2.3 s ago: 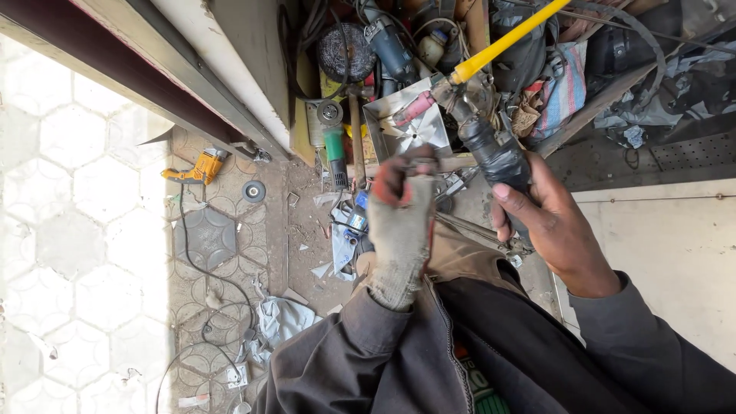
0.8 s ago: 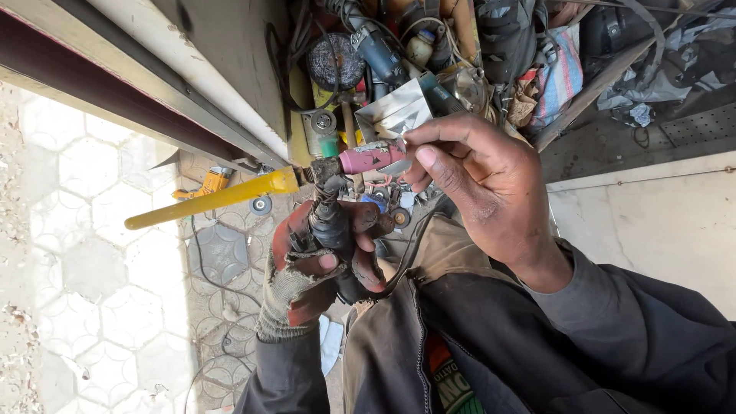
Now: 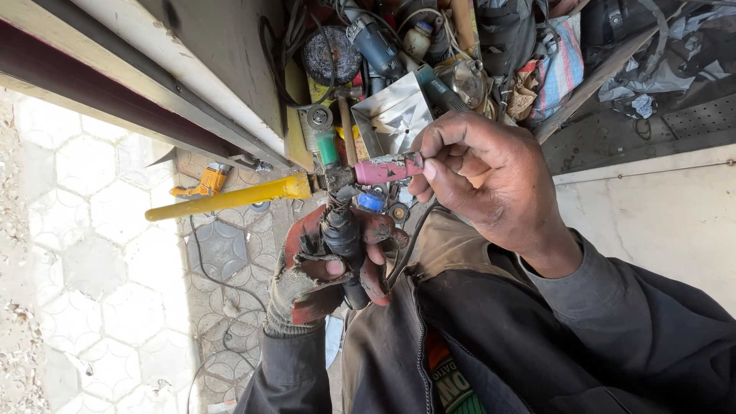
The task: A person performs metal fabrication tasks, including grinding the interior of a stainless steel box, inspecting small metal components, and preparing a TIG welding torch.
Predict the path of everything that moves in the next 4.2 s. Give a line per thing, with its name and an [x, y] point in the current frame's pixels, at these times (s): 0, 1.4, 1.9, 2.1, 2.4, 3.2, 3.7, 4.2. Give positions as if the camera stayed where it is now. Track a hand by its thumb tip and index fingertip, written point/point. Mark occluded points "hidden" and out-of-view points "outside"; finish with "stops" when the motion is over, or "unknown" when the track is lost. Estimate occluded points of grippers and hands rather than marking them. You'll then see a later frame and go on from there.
TIG welding torch with pink nozzle and yellow cap: [340, 216] [412, 128] [440, 138] [442, 141] [448, 142] [447, 166] [438, 148] [420, 146]
left hand: [347, 266]/[373, 231] [338, 196]/[336, 173] [311, 180]/[297, 143] [330, 170]/[314, 144] [356, 170]/[344, 149] [478, 196]/[443, 144] [410, 174]/[422, 143] [437, 174]/[391, 146]
right hand: [429, 167]/[426, 160] [424, 191]/[447, 112] [453, 201]/[472, 124] [457, 206]/[471, 131] [461, 213]/[473, 134] [470, 235]/[466, 170] [451, 224]/[458, 204] [463, 205]/[475, 193]

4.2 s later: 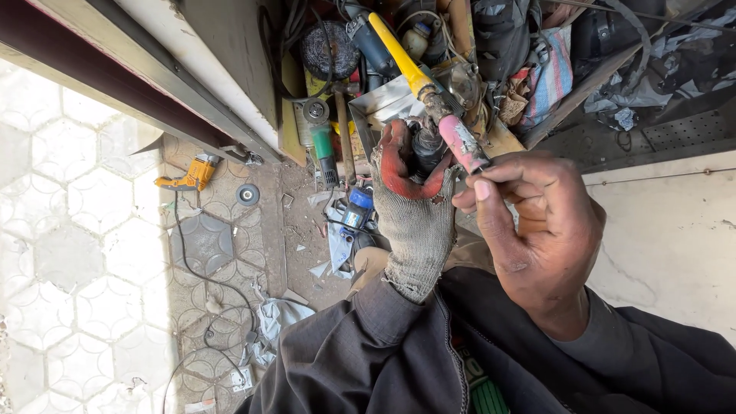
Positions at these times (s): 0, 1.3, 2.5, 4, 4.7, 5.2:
TIG welding torch with pink nozzle and yellow cap: [429, 133] [432, 142] [440, 154] [500, 126] [502, 130] [501, 134]
left hand: [444, 162]/[399, 132] [442, 160]/[387, 131] [448, 210]/[435, 167] [418, 129]/[418, 148] [414, 127]/[418, 125] [405, 137]/[411, 138]
right hand: [481, 182]/[494, 172] [522, 165]/[533, 165] [457, 215]/[460, 129] [507, 180]/[531, 106] [508, 188]/[529, 108] [507, 192]/[529, 111]

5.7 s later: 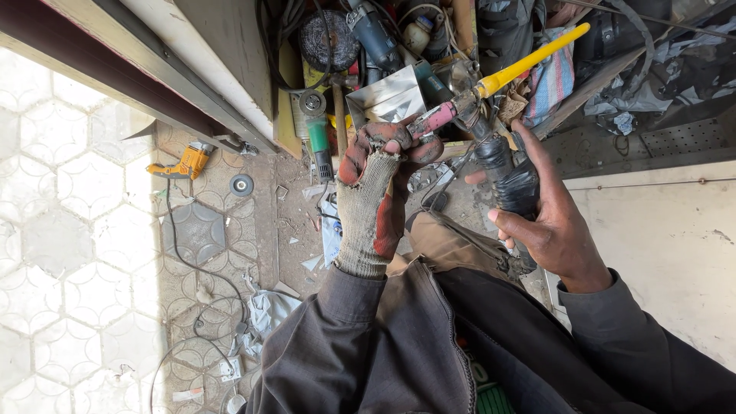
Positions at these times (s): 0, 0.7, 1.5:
TIG welding torch with pink nozzle and yellow cap: [491, 147] [482, 151] [501, 136]
left hand: [395, 140]/[397, 146] [391, 132]/[388, 139] [338, 158]/[340, 161]

